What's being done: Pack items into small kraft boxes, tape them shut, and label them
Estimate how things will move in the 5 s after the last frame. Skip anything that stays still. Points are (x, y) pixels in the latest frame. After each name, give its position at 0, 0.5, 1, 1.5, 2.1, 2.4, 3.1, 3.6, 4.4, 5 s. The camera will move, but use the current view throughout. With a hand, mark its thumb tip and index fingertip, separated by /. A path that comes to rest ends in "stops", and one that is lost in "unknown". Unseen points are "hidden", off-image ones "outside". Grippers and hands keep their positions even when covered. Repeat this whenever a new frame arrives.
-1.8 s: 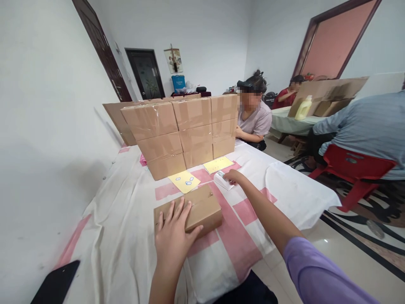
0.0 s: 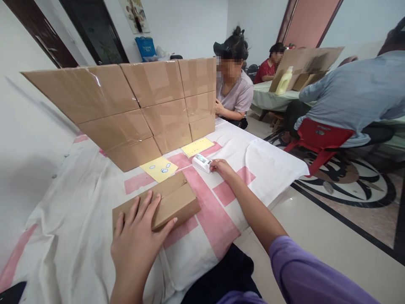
small kraft box: (158, 208) (157, 207) (164, 211) (178, 223) (177, 223) (177, 225) (176, 228) (177, 227) (176, 227) (177, 224)
strip of clear tape: (209, 163) (213, 162) (212, 173) (189, 190) (177, 204) (177, 203) (177, 206) (179, 204) stops
left hand: (169, 215)/(157, 196) (170, 210)/(157, 194) (158, 224)/(151, 203) (184, 239)/(177, 213) stops
right hand: (209, 160)/(208, 161) (213, 160)/(218, 164) (215, 169)/(219, 173) (194, 200)/(194, 196) (179, 207)/(180, 206) (176, 206)/(181, 206) (176, 212)/(178, 214) (177, 213)/(183, 212) (183, 214)/(193, 201) (190, 205)/(174, 207)

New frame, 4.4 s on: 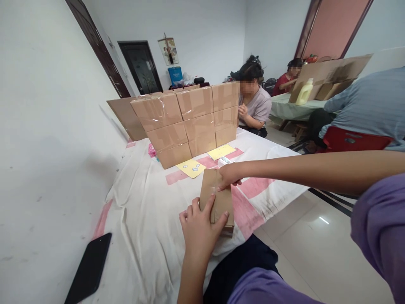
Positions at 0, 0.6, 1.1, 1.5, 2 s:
small kraft box: (217, 200) (216, 199) (210, 201) (202, 186) (205, 186)
strip of clear tape: (215, 190) (213, 190) (213, 193) (206, 185) (207, 184)
left hand: (221, 212)/(214, 195) (221, 213)/(214, 196) (198, 214)/(197, 194) (182, 193)/(185, 179) (173, 187)/(185, 184)
right hand: (219, 195)/(226, 187) (225, 189)/(211, 190) (227, 198)/(215, 193) (210, 194)/(206, 187) (200, 153)/(203, 157)

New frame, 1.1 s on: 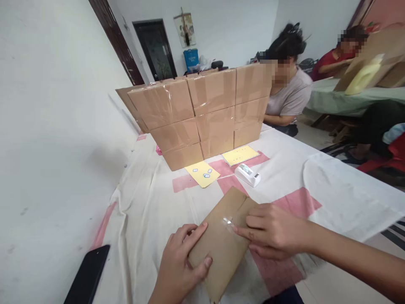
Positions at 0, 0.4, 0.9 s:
small kraft box: (225, 241) (214, 216) (218, 212)
strip of clear tape: (228, 224) (220, 211) (221, 209)
left hand: (206, 256)/(207, 225) (187, 223)/(192, 198) (176, 207)/(193, 200)
right hand: (251, 244)/(233, 231) (225, 233)/(220, 219) (214, 161)/(217, 166)

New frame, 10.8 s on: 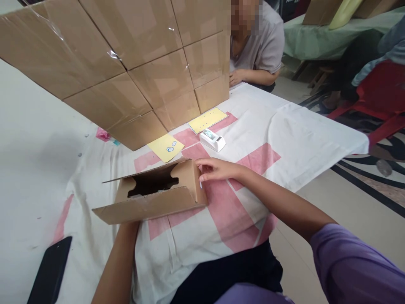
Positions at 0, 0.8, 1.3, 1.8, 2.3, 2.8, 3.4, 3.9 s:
small kraft box: (155, 193) (156, 192) (158, 192) (164, 193) (159, 196) (155, 198) (160, 195) (164, 195)
right hand: (198, 181)/(190, 173) (201, 192)/(188, 174) (200, 190)/(186, 170) (201, 187)/(190, 169) (188, 180)/(177, 157) (183, 169)/(172, 165) (189, 172)/(174, 173) (189, 181)/(175, 174)

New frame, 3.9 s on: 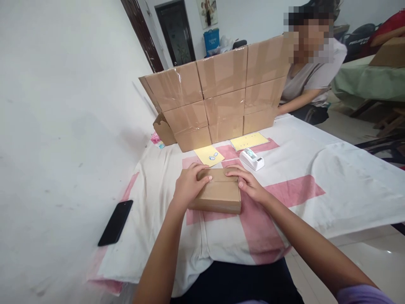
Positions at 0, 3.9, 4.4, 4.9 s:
small kraft box: (164, 130) (145, 136) (181, 161) (199, 177)
pink wet wipes pack: (156, 139) hidden (139, 148) (178, 162)
right hand: (239, 184)/(226, 177) (160, 130)/(163, 132) (198, 141)/(206, 147) (212, 165)/(200, 137)

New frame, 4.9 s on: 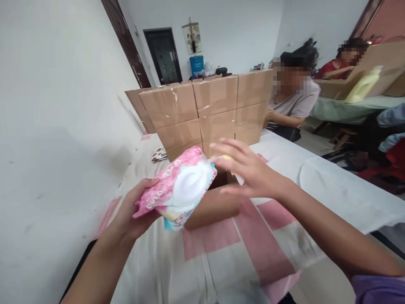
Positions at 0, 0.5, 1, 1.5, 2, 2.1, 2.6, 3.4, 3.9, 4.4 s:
pink wet wipes pack: (179, 187) (197, 175) (199, 205) (198, 203) (208, 190) hidden hidden hidden hidden hidden
white tape dispenser: (246, 173) (246, 173) (246, 173) (246, 173) (246, 173) (246, 173) (246, 173) (246, 174) (248, 183) (248, 186)
left hand: (155, 181)/(163, 179) (173, 182)/(180, 183) (195, 223)/(198, 226) (192, 218)/(196, 217) (188, 204)/(195, 197) (187, 202)/(192, 187) (186, 201)/(188, 187) (198, 214)/(195, 196) stops
right hand: (220, 190)/(207, 161) (209, 192)/(200, 159) (212, 206)/(197, 197) (197, 204)/(199, 199) (232, 190)/(225, 189) (230, 188)/(227, 190) (228, 186)/(226, 165) (253, 171)/(250, 169) (253, 189)/(255, 184) (255, 183)/(258, 186)

